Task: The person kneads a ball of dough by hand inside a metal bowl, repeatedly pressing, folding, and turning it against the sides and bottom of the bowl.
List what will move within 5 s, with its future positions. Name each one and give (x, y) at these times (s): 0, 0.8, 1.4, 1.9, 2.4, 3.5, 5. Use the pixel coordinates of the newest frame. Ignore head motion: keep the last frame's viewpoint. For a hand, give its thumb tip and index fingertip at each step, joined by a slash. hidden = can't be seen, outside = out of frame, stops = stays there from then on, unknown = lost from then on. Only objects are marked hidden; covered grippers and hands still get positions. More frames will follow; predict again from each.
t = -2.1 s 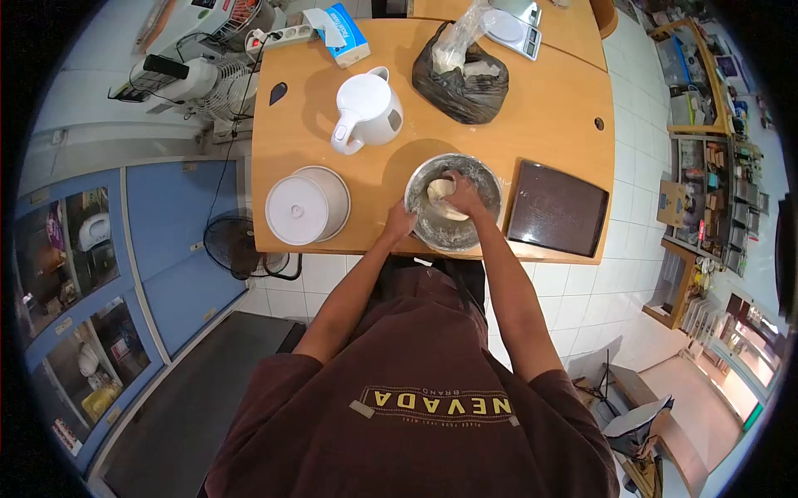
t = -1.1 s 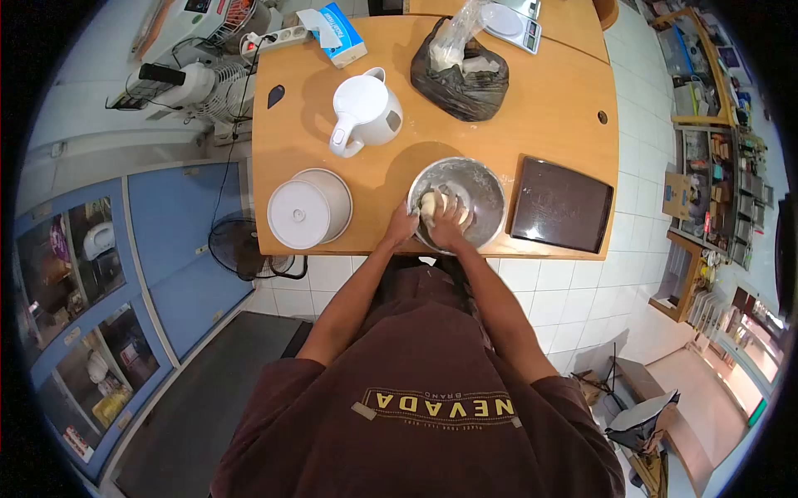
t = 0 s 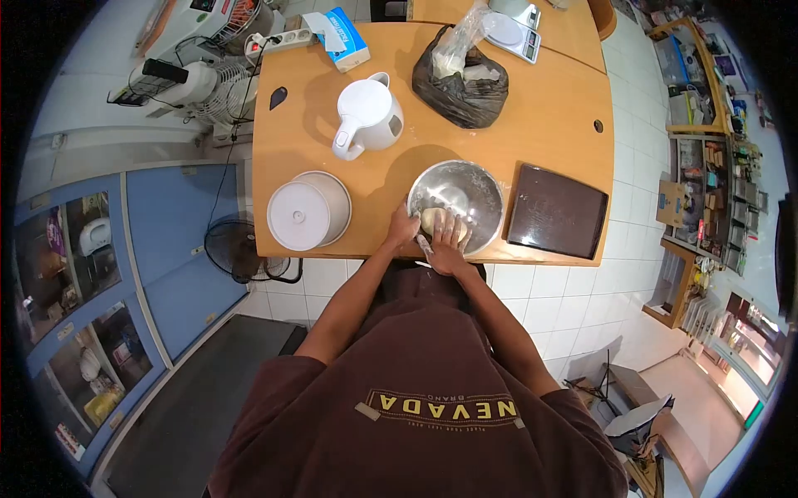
ball of dough: (441, 225) (453, 195) (442, 216) (444, 206) (450, 191) stops
right hand: (421, 239)/(439, 213) (445, 207)/(448, 176) (425, 234)/(446, 205) (422, 219)/(443, 191) (443, 204)/(449, 172) (437, 187)/(454, 174) (444, 204)/(455, 171)

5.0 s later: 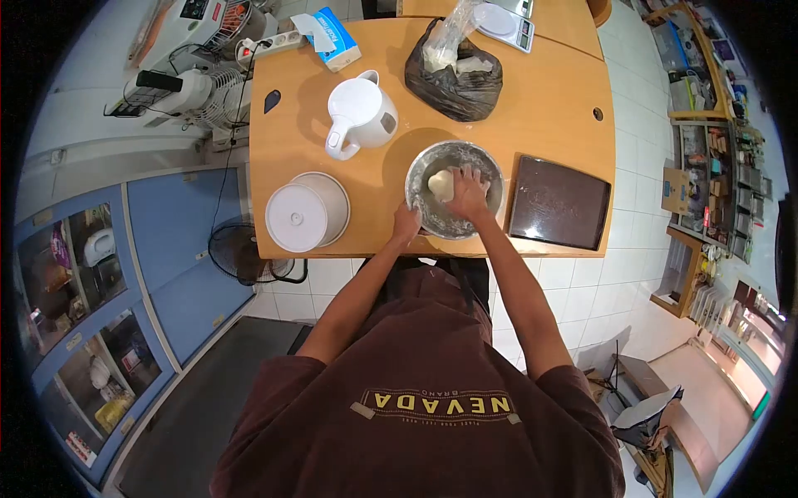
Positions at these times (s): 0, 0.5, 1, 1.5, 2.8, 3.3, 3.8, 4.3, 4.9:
metal mixing bowl: (454, 190) (455, 195) (453, 190) (454, 192) (452, 192) (451, 191) (463, 215) (454, 193) (453, 190)
ball of dough: (446, 187) (448, 209) (446, 187) (436, 201) (437, 192) (437, 191) (447, 206) (435, 193) (429, 184)
right hand: (441, 200)/(452, 166) (431, 226)/(448, 199) (431, 185)/(448, 169) (431, 215)/(452, 193) (446, 218)/(457, 182) (450, 222)/(455, 187) (452, 227)/(461, 219) (456, 217)/(451, 191) (415, 179)/(436, 161)

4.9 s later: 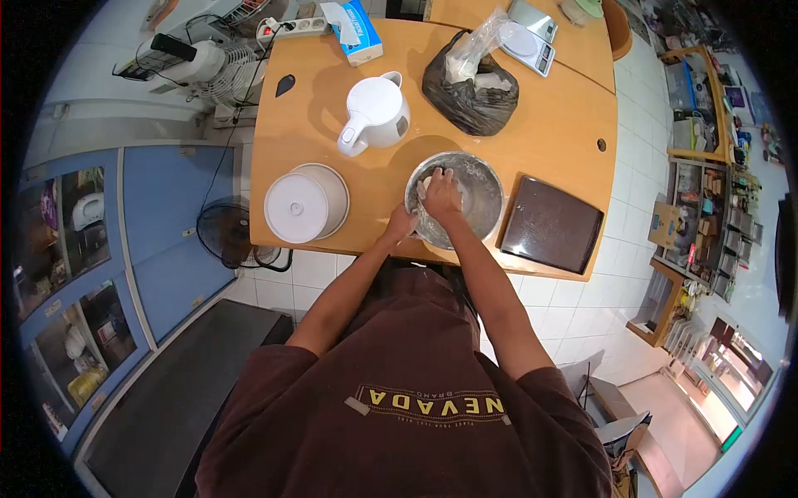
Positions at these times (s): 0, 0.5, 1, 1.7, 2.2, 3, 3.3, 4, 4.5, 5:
metal mixing bowl: (454, 200) (456, 210) (457, 214) (458, 213) (459, 213) (459, 213) (459, 214) (460, 220) (461, 213) (460, 220)
ball of dough: (433, 192) (439, 205) (439, 221) (444, 225) (443, 221) (446, 212) (444, 218) (443, 218) (449, 211) (441, 226)
right hand: (420, 186)/(442, 170) (437, 198)/(450, 182) (433, 225)/(440, 203) (440, 214)/(457, 202) (427, 232)/(444, 206) (441, 195)/(455, 189) (433, 219)/(451, 200) (425, 226)/(448, 201) (439, 218)/(451, 194) (426, 237)/(447, 211)

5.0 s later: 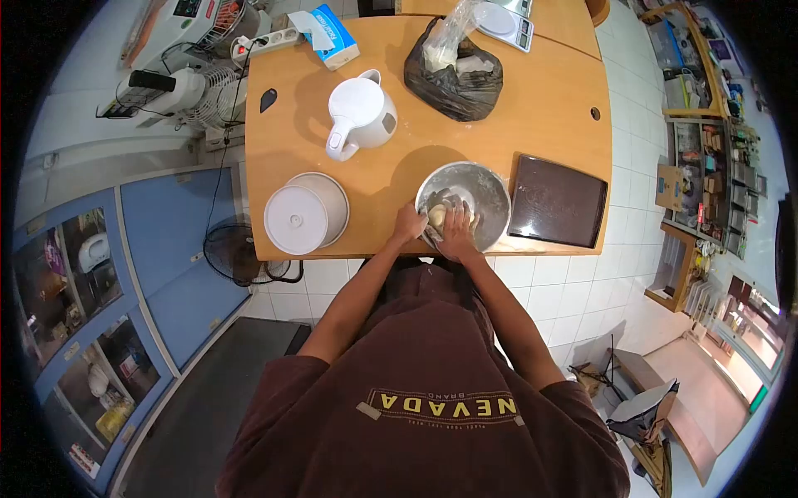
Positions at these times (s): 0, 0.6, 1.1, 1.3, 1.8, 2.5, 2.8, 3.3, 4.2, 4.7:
metal mixing bowl: (463, 209) (464, 216) (463, 208) (464, 211) (463, 209) (464, 209) (464, 208) (461, 206) (455, 199) (453, 193)
ball of dough: (444, 218) (447, 211) (444, 219) (443, 218) (442, 205) (447, 199) (450, 193) (447, 205) (454, 204) (445, 207)
right hand: (430, 230)/(447, 202) (436, 220)/(444, 191) (447, 231)/(453, 199) (444, 234)/(446, 202) (445, 228)/(440, 190) (438, 220)/(449, 182) (439, 209)/(453, 174) (450, 222)/(441, 193) (460, 235)/(444, 211) (449, 234)/(442, 209)

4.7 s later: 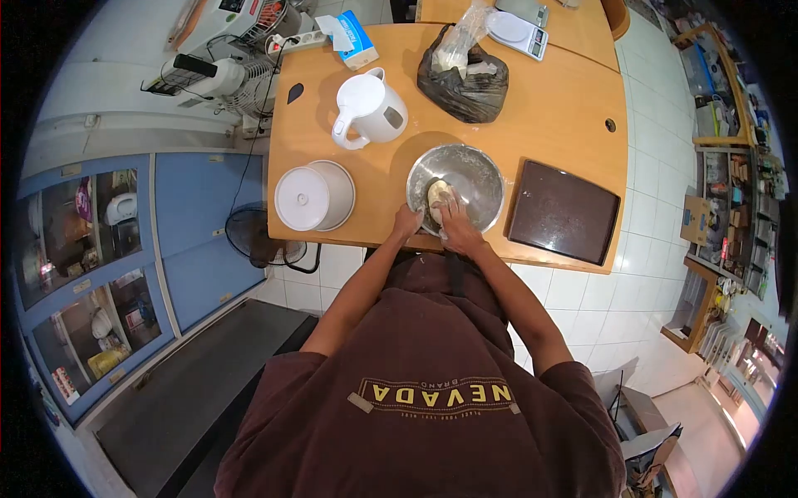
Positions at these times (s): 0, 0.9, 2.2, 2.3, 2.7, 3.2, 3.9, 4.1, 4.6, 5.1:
right hand: (444, 228)/(438, 202) (426, 177)/(448, 160) (433, 190)/(451, 183) (436, 186)/(450, 181) (441, 185)/(451, 180) (436, 205)/(448, 195) (439, 186)/(452, 185) (443, 184)/(455, 184) (438, 216)/(450, 193) (422, 206)/(426, 189)

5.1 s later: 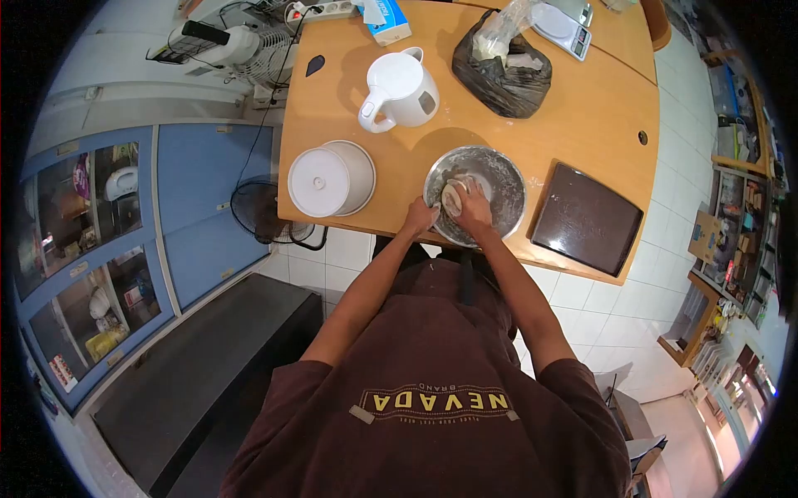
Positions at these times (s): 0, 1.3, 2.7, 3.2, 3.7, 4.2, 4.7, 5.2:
ball of dough: (455, 198) (467, 213) (471, 207) (460, 204) (460, 204) (465, 210) (458, 212) (459, 205)
right hand: (448, 200)/(454, 182) (473, 201)/(487, 188) (472, 192)/(477, 179) (453, 200)/(457, 192) (454, 177)/(462, 178) (472, 200)/(481, 188) (450, 208)/(459, 193) (457, 182)/(463, 181)

